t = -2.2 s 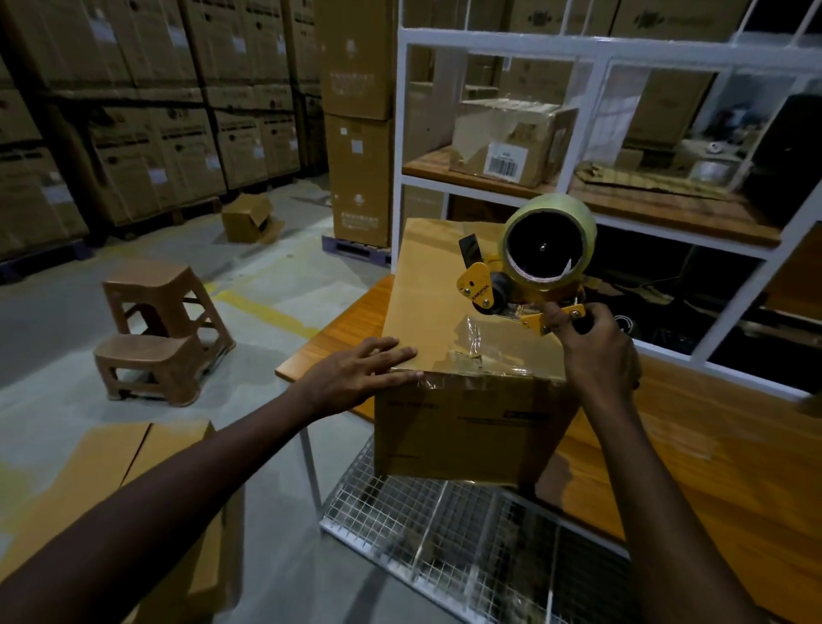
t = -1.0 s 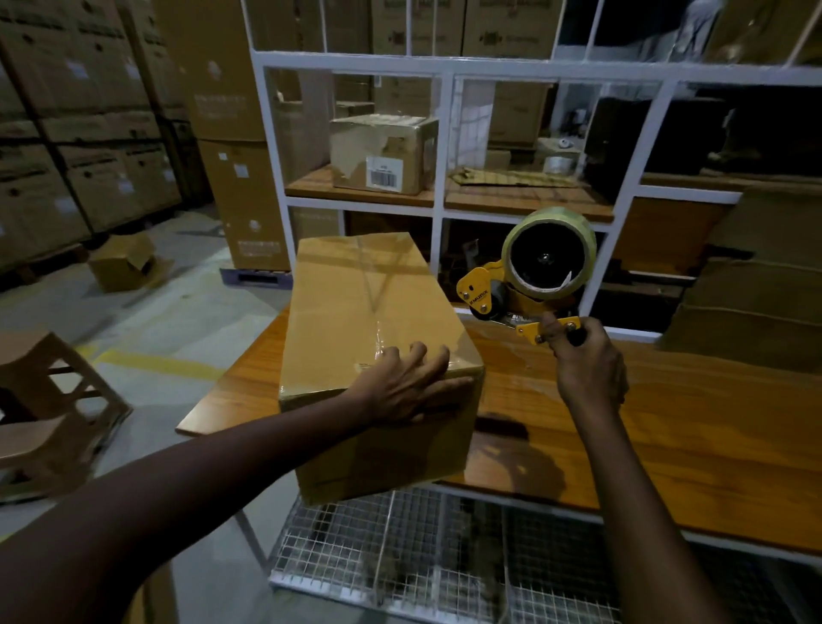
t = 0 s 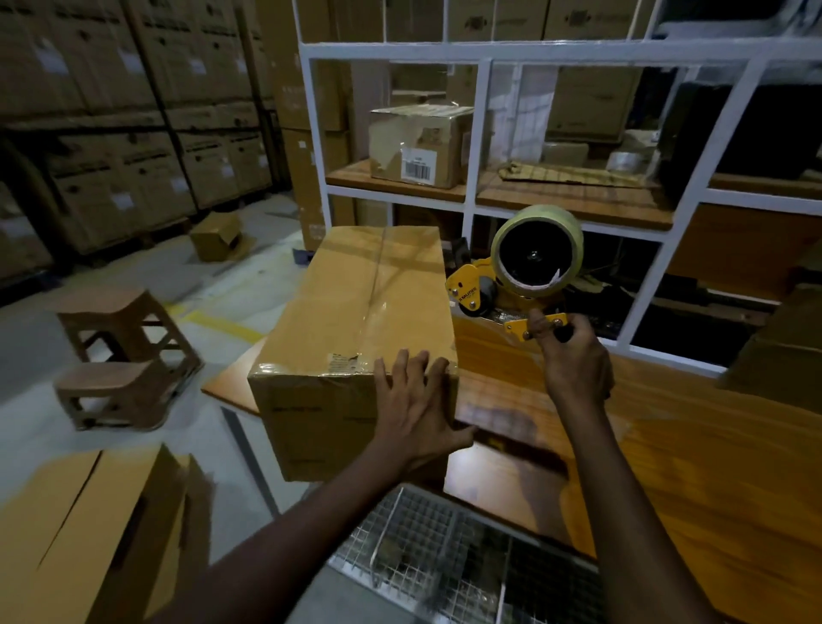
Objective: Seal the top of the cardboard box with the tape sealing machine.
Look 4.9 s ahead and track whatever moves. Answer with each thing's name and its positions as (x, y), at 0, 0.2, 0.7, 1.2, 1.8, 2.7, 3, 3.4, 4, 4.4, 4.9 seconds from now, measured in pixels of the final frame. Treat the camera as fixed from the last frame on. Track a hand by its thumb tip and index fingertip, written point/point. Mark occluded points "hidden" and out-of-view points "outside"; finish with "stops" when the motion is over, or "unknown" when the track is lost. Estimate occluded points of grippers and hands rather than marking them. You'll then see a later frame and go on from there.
narrow taped cardboard box: (360, 345) (360, 347) (367, 350) (367, 353) (395, 358) (337, 359) (349, 357) (416, 343) (335, 346) stops
yellow handheld tape dispenser: (520, 280) (521, 280) (519, 284) (518, 283) (436, 245) (704, 275) (702, 268) (545, 256) (330, 251) (290, 243) (290, 245)
left hand: (482, 424)/(440, 363) (488, 389)/(437, 350) (455, 400)/(434, 354) (460, 403)/(426, 370) (243, 419)/(243, 371) (561, 351)/(525, 309) (546, 358)/(536, 318) (463, 403)/(469, 362) (249, 388)/(242, 353) (209, 304)/(213, 280) (236, 333)/(249, 305)
right hand: (536, 310)/(556, 324) (539, 305)/(551, 316) (539, 310)/(548, 322) (538, 308)/(548, 322) (454, 271)/(469, 285) (729, 296)/(734, 312) (734, 293)/(731, 307) (573, 278)/(581, 288) (351, 269)/(380, 279) (306, 262)/(343, 268) (307, 265)/(334, 278)

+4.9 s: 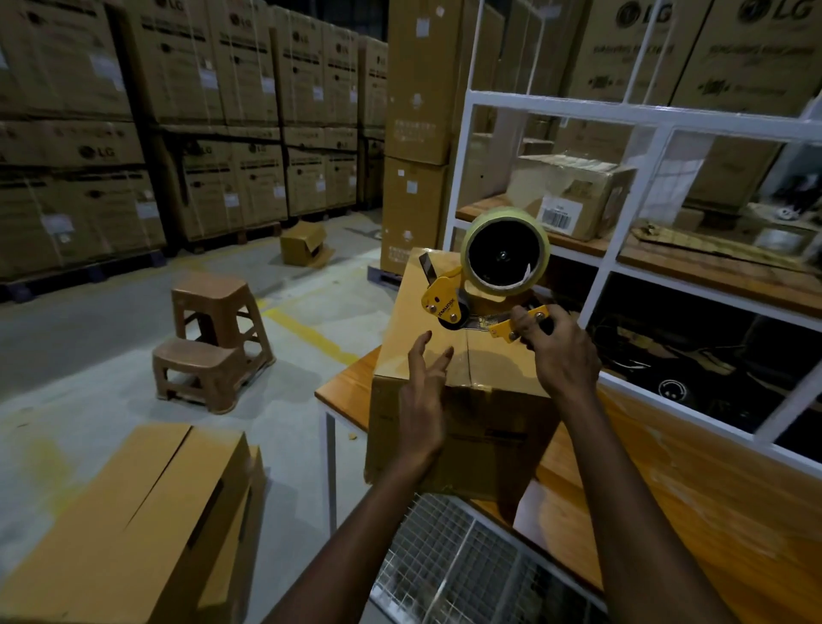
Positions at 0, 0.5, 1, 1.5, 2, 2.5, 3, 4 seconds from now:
yellow handheld tape dispenser: (495, 283) (509, 277) (504, 292) (461, 327) (459, 317) (456, 331) (448, 340) (449, 343)
left hand: (440, 361)/(440, 333) (439, 332)/(475, 359) (441, 344)/(449, 345) (395, 372)/(406, 371) (348, 365)/(351, 375) (360, 373)/(362, 386) (370, 369)/(368, 392) (396, 392)/(387, 371)
right hand: (519, 308)/(525, 321) (536, 300)/(540, 317) (534, 315)/(537, 330) (486, 347)/(492, 364) (481, 336)/(493, 337) (478, 344)/(502, 336) (471, 351)/(498, 341) (475, 357)/(503, 349)

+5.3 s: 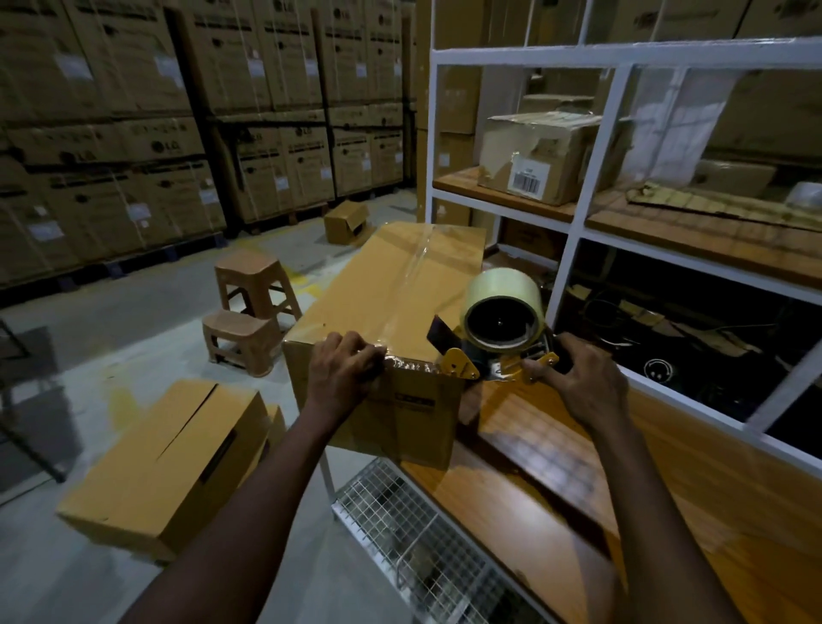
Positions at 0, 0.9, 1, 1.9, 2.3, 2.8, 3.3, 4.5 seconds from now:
narrow taped cardboard box: (392, 335) (409, 335) (410, 335) (403, 336) (406, 335) (401, 339) (367, 337) (346, 332)
yellow handheld tape dispenser: (497, 338) (573, 374) (579, 379) (507, 389) (511, 420) (561, 356) (432, 265) (389, 266)
left hand: (372, 372)/(372, 351) (417, 379)/(417, 352) (416, 378)/(417, 351) (420, 369)/(423, 348) (418, 372)/(423, 350) (418, 385)/(427, 350) (255, 345)/(274, 319) (297, 372)/(323, 348)
right hand: (524, 359)/(543, 351) (605, 400)/(609, 382) (611, 406)/(615, 389) (526, 411)/(544, 404) (531, 444)/(546, 439) (578, 380)/(592, 388) (448, 287)/(477, 298) (386, 292)/(424, 312)

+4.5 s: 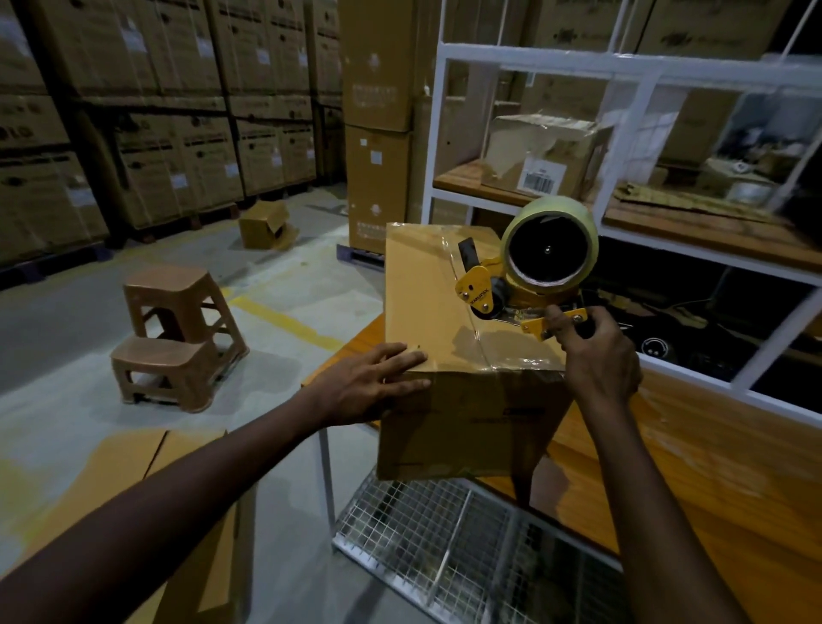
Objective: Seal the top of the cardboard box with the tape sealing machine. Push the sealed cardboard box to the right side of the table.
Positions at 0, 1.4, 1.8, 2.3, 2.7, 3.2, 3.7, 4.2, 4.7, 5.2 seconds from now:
narrow taped cardboard box: (465, 354) (473, 346) (478, 343) (511, 344) (511, 345) (514, 344) (520, 346) (500, 345) (492, 337) (468, 332)
yellow handheld tape dispenser: (536, 277) (691, 295) (699, 288) (676, 285) (663, 294) (695, 351) (700, 456) (692, 484) stops
left hand: (394, 406)/(425, 374) (525, 436)/(568, 405) (610, 409)/(574, 353) (570, 381)/(570, 349) (564, 409)/(555, 348) (582, 395)/(555, 350) (585, 393)/(558, 349) (565, 403)/(556, 353) (491, 370)/(480, 342) (417, 406)/(420, 354)
right hand: (558, 307)/(572, 324) (720, 328)/(717, 348) (731, 314)/(722, 333) (720, 310)/(708, 320) (698, 317)/(694, 338) (699, 386)/(723, 393) (715, 491)/(741, 501) (694, 497)/(733, 514) (559, 342)/(559, 332) (515, 369)/(536, 343)

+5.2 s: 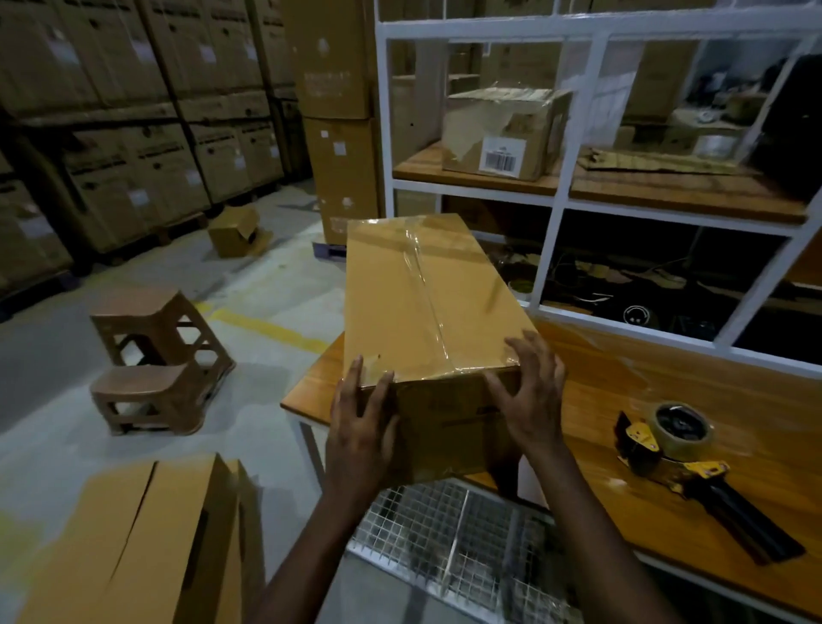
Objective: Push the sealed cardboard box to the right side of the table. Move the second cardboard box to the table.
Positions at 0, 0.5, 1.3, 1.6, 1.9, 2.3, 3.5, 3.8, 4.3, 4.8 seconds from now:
narrow taped cardboard box: (430, 341) (438, 342) outside hidden hidden outside hidden outside hidden hidden
left hand: (391, 421)/(386, 368) (412, 426)/(394, 379) outside outside outside outside outside outside (245, 501)/(220, 449) (32, 598)/(10, 575)
right hand: (487, 370)/(507, 338) (476, 426)/(500, 359) outside outside unknown

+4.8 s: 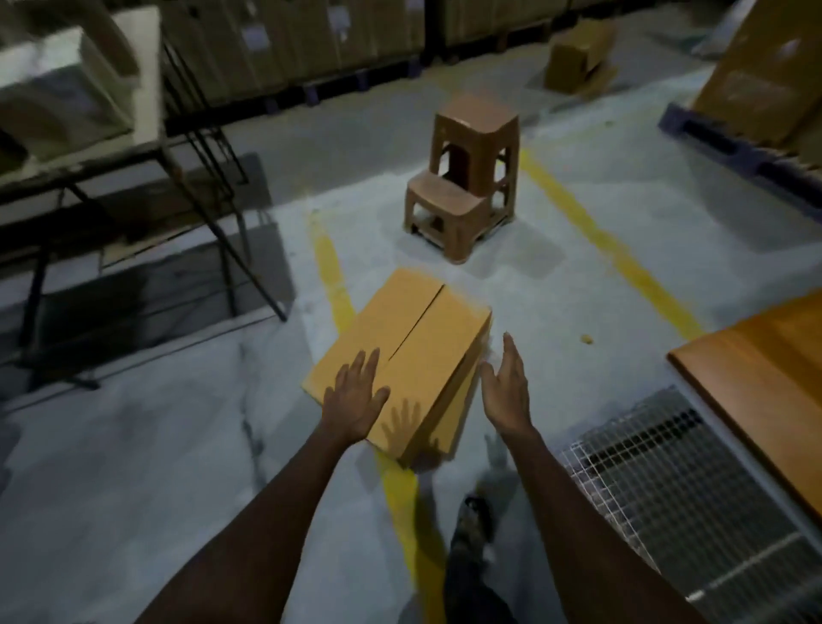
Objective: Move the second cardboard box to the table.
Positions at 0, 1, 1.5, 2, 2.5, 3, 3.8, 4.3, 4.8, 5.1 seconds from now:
wide untaped cardboard box: (405, 360) (400, 355) (402, 330) (498, 199) outside outside outside outside outside outside
left hand: (386, 385)/(373, 349) (371, 354)/(368, 324) (372, 318)/(366, 291) (451, 154)/(432, 98) outside outside outside outside unknown
right hand: (482, 358)/(505, 334) (414, 366)/(441, 353) (431, 330)/(449, 320) (588, 182)/(608, 160) outside outside unknown

